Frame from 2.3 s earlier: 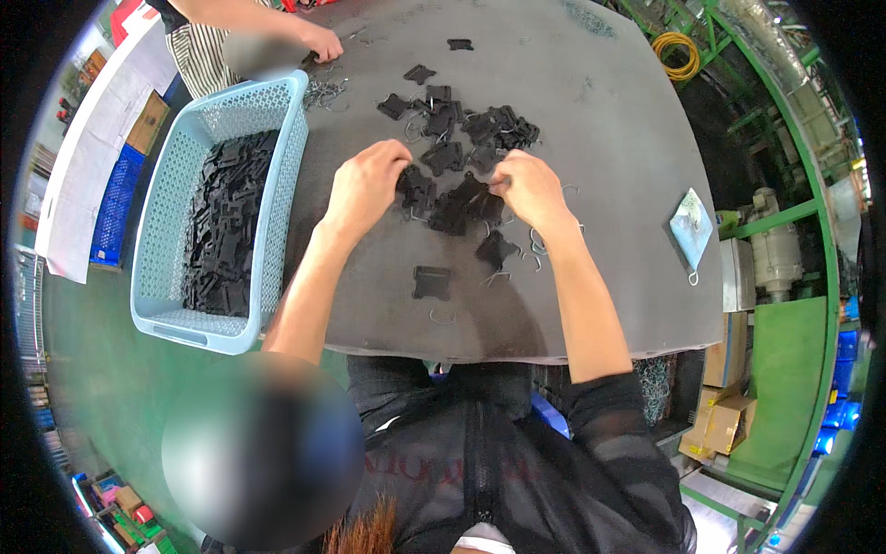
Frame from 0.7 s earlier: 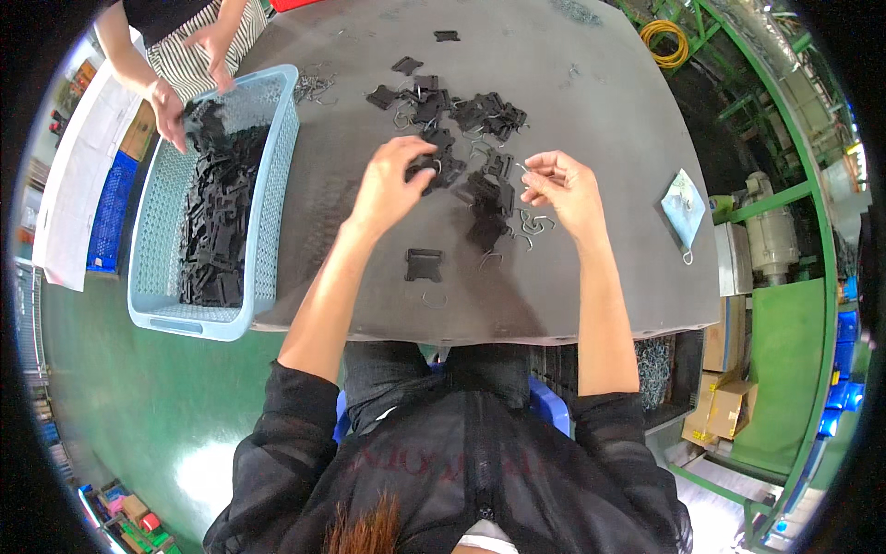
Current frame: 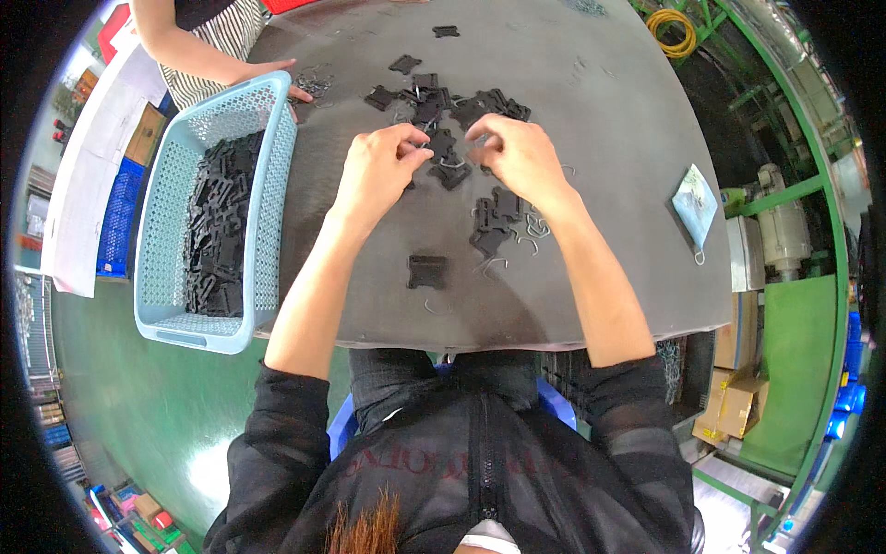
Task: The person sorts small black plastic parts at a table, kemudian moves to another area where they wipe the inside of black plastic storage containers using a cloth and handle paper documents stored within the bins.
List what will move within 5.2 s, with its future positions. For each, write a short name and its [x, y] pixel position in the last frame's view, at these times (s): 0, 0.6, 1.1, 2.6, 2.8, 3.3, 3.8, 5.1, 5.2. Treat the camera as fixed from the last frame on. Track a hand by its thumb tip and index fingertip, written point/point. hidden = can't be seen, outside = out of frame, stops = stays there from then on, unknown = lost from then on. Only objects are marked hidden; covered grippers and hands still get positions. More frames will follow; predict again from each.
handful of black plastic buckles: hidden hidden hidden [389, 140] [403, 148] [436, 166] [410, 165] hidden hidden
left hand: [425, 151]/[422, 138] [441, 107]/[431, 107] [450, 127]/[439, 129] [379, 126]/[393, 122] [446, 146]/[441, 144] [449, 165]/[440, 152] [400, 133]/[424, 130] [399, 171]/[385, 137] [396, 171]/[380, 138]
right hand: [482, 151]/[480, 141] [530, 145]/[529, 140] [479, 155]/[484, 141] [555, 181]/[558, 170] [554, 180]/[555, 166] [518, 218]/[521, 189] [497, 181]/[512, 147] [544, 208]/[564, 183] [528, 203]/[544, 180]

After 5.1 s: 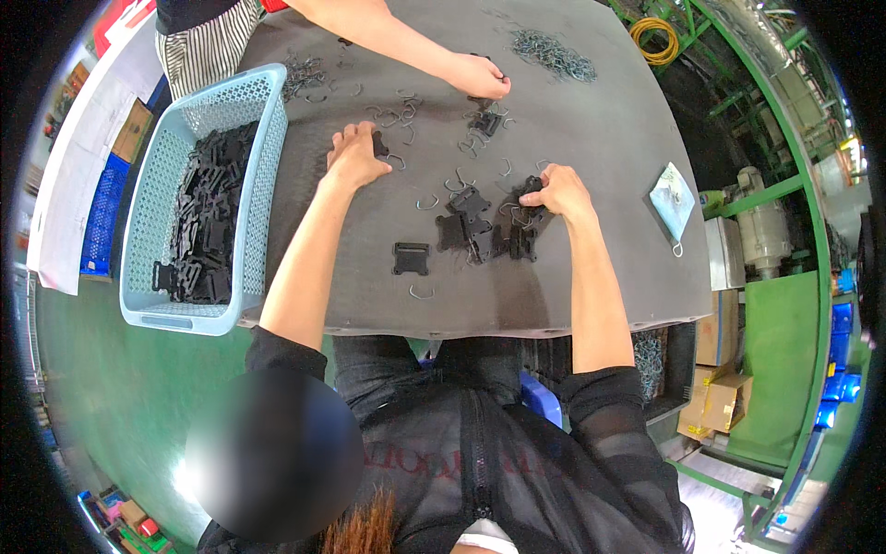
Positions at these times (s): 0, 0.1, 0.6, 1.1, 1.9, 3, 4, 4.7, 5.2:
black plastic buckle: [378, 145] [381, 150] [360, 134] hidden hidden hidden hidden hidden hidden
black plastic buckle: [529, 191] [523, 182] [467, 161] hidden hidden hidden hidden hidden hidden
bunch of black plastic buckles: [522, 241] [522, 241] [522, 241] [522, 241] [524, 238] [464, 198] [390, 159] hidden hidden
left hand: [384, 168]/[371, 135] [381, 169]/[367, 136] [354, 138]/[347, 127] [202, 199]/[198, 181] [468, 183]/[469, 178] [400, 194]/[403, 178] [418, 257]/[407, 227] [231, 207]/[226, 193] [427, 288]/[398, 234]
right hand: [523, 204]/[543, 180] [508, 198]/[523, 177] [458, 174]/[475, 153] [391, 188]/[408, 173] [529, 256]/[537, 221] [476, 217]/[472, 183] [378, 190]/[387, 145] [494, 137]/[510, 122] [486, 137]/[498, 129]

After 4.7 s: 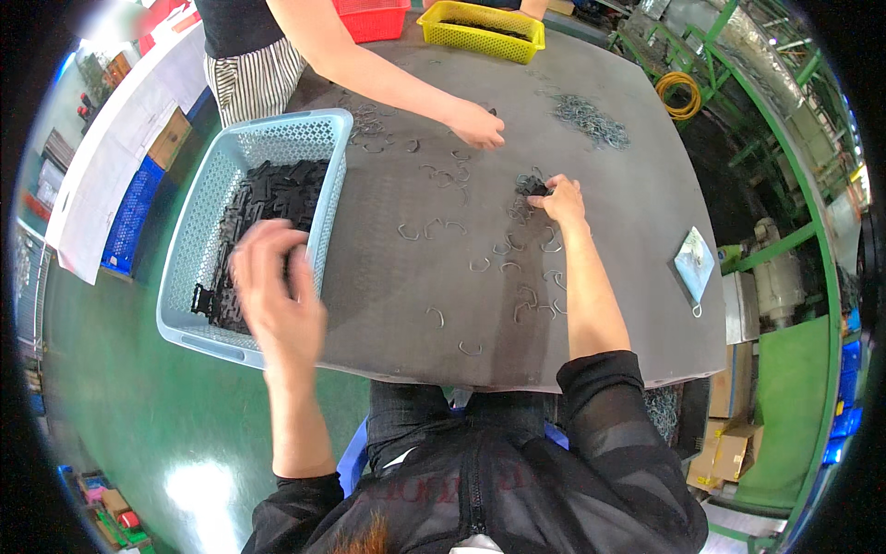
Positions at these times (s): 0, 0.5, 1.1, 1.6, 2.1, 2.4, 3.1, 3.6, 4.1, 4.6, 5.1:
large pile of metal hooks: [590, 120] [590, 120] [590, 120] [590, 120] [590, 120] [590, 120] [590, 120] [590, 120] [603, 140] [608, 139] [601, 148]
small pile of metal hooks: [365, 127] [365, 127] [365, 127] [365, 127] [357, 115] [391, 125] [479, 156] stops
left hand: [306, 253]/[303, 238] [472, 343]/[450, 291] [450, 303]/[426, 259] [454, 185]/[427, 157] [359, 129]/[328, 129] [373, 122]/[352, 118] [407, 70]/[389, 64] [575, 95]/[573, 88] [573, 107]/[574, 102] [562, 98]/[561, 89] [535, 84]/[529, 72]
right hand: [536, 200]/[552, 186] [531, 201]/[542, 193] [412, 165]/[422, 137] [607, 197]/[610, 196] [612, 204]/[615, 202] [607, 206]/[613, 202] [603, 211]/[608, 208] [599, 211]/[604, 207] [683, 183]/[694, 189] [595, 92]/[592, 88] [624, 135]/[621, 127]

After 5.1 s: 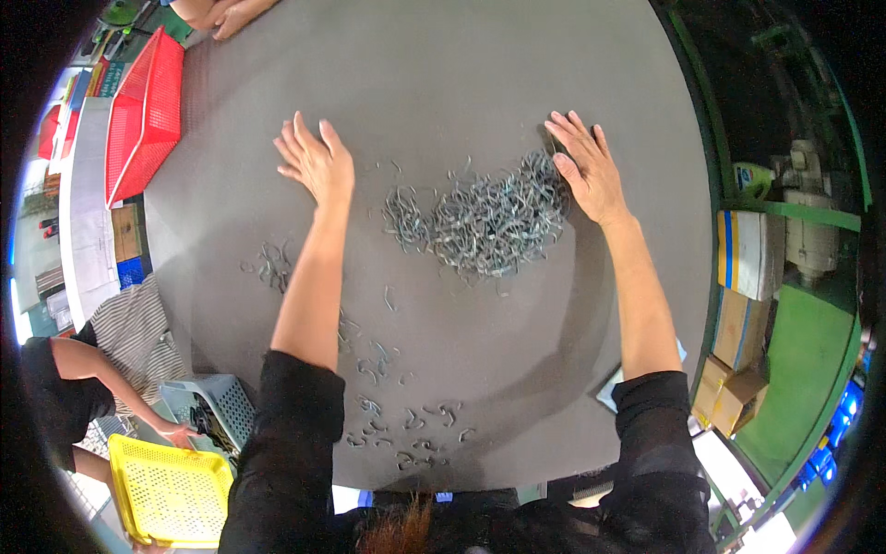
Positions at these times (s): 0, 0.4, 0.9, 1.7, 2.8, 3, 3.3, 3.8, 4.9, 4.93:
light blue face mask: [615, 388] [615, 388] [615, 388] [615, 388] [640, 388] [651, 357] [659, 352] stops
large pile of metal hooks: [491, 222] [480, 280] [455, 425] [455, 425] [530, 413] [526, 400] [517, 390] [556, 412] [582, 400] [585, 400]
small pile of metal hooks: [313, 335] [313, 335] [320, 313] [386, 390] hidden hidden hidden hidden hidden hidden
left hand: [347, 125]/[330, 106] [468, 261]/[471, 223] [248, 244]/[244, 220] [293, 347]/[276, 321] [599, 394]/[628, 394] [607, 331]/[641, 332] [510, 332]/[523, 299] [603, 408]/[624, 391] [603, 418]/[622, 405] [606, 421]/[624, 410]
right hand: [548, 157]/[548, 123] [488, 254]/[478, 218] [457, 347]/[447, 340] [338, 453]/[317, 439] [448, 446]/[439, 431] [467, 448]/[462, 433] [445, 436]/[447, 421] [506, 431]/[519, 420] [545, 441]/[567, 434] [548, 441]/[570, 434]

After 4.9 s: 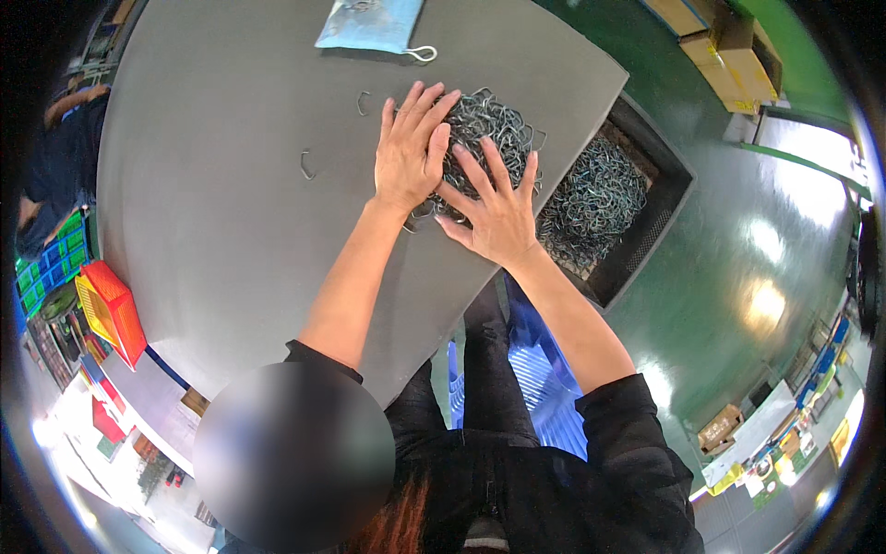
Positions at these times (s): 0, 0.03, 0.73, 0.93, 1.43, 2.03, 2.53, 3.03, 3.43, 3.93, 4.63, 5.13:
large pile of metal hooks: [480, 148] [485, 146] [590, 191] [590, 191] [590, 191] [590, 191] [590, 191] [590, 191] [590, 191] [590, 191] [590, 191] hidden
blue plastic chair: [548, 388] [548, 388] [548, 388] [548, 388] [548, 388] [544, 438] [579, 437] [579, 437] [579, 437] [579, 437] hidden hidden
left hand: [444, 126]/[447, 93] [453, 125]/[460, 94] [556, 193]/[571, 177] [312, 151]/[285, 132] [585, 223]/[599, 191] [410, 285]/[409, 259] [382, 308]/[384, 285] [353, 320]/[345, 300] [354, 320]/[358, 302] [386, 298]/[392, 268] [658, 307]/[648, 299] [781, 255]/[775, 248]
right hand: [446, 219]/[440, 185] [450, 215]/[445, 182] [592, 252]/[596, 235] [585, 265]/[587, 250] [592, 329]/[603, 315] [548, 405]/[548, 379] [546, 345]/[553, 334] [516, 245]/[520, 241] [519, 265]/[521, 263] [649, 344]/[666, 335] [728, 371]/[728, 365] [751, 351]/[747, 350]

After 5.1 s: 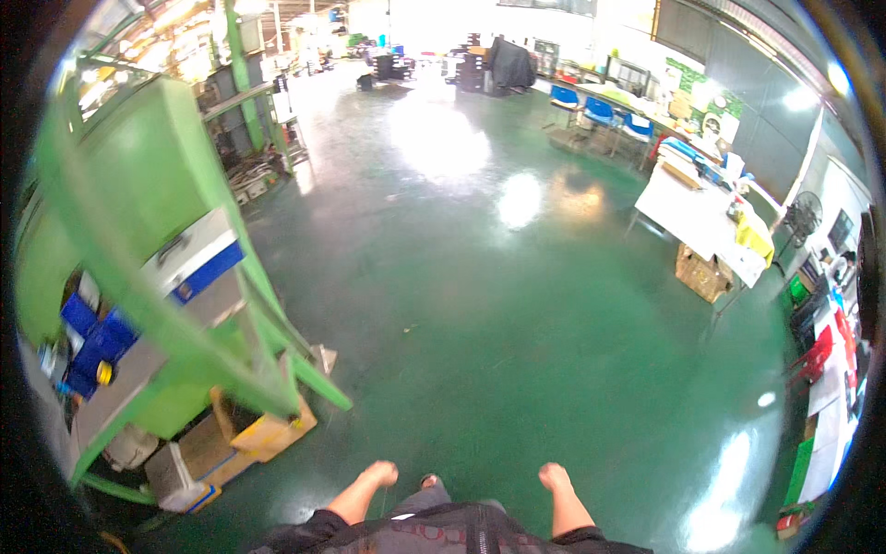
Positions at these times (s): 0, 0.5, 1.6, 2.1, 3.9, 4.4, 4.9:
left hand: [392, 473]/[390, 475] [419, 299]/[418, 303] [389, 167]/[387, 172] [383, 122]/[383, 125] [338, 97]/[337, 99] [338, 80]/[338, 82] [323, 88]/[323, 89]
right hand: [536, 477]/[537, 477] [533, 341]/[535, 345] [452, 136]/[453, 138] [432, 129]/[433, 131] [357, 74]/[357, 74] [368, 81]/[369, 82] [339, 71]/[339, 72]

